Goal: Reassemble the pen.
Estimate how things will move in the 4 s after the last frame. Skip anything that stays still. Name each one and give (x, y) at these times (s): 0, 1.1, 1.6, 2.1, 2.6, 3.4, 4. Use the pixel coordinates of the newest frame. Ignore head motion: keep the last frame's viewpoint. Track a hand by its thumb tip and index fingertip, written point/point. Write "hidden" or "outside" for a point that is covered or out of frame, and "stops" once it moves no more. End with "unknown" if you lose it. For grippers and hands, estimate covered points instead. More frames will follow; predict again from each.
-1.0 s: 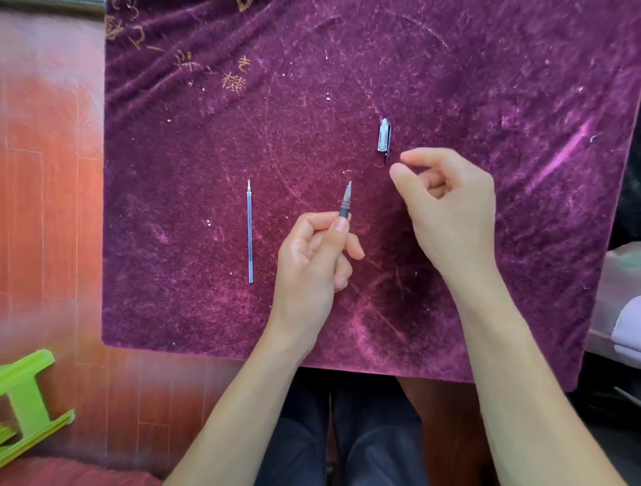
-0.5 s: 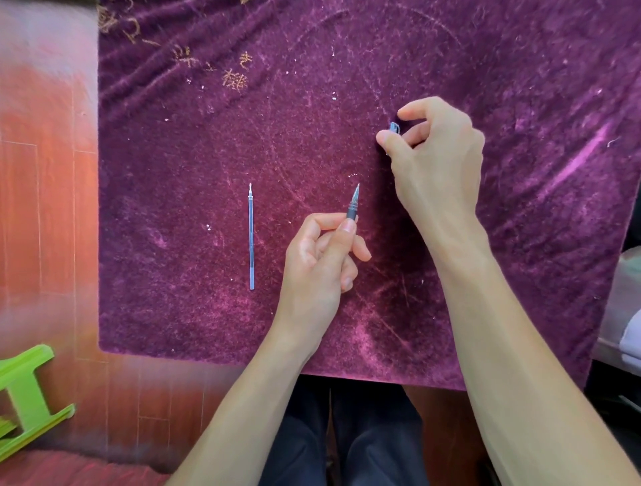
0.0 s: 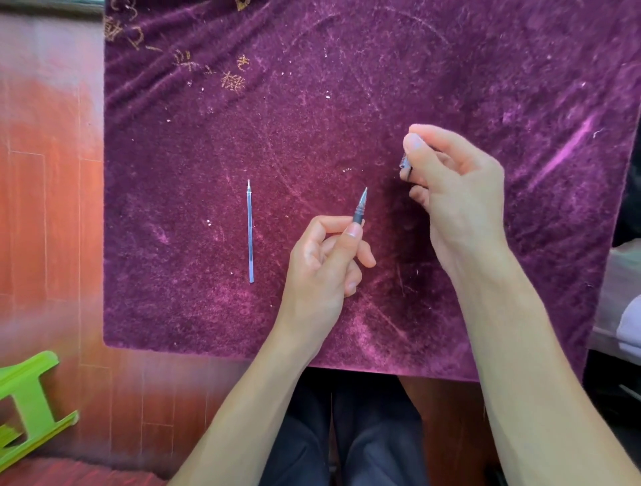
pen barrel with black grip: (358, 217) (404, 264) (411, 275) (392, 272) (373, 260) (344, 245) (345, 245)
clear pen cap with clip: (406, 164) (421, 244) (424, 258) (401, 259) (385, 232) (346, 194) (350, 194)
left hand: (352, 228)/(359, 231) (395, 274)/(404, 279) (401, 285)/(407, 288) (382, 282)/(388, 287) (370, 267)/(369, 273) (257, 223)/(245, 207) (269, 225)/(258, 203)
right hand: (409, 141)/(407, 135) (425, 232)/(427, 219) (425, 244)/(428, 236) (404, 240)/(407, 235) (382, 257)/(371, 257) (346, 206)/(351, 216) (354, 206)/(356, 215)

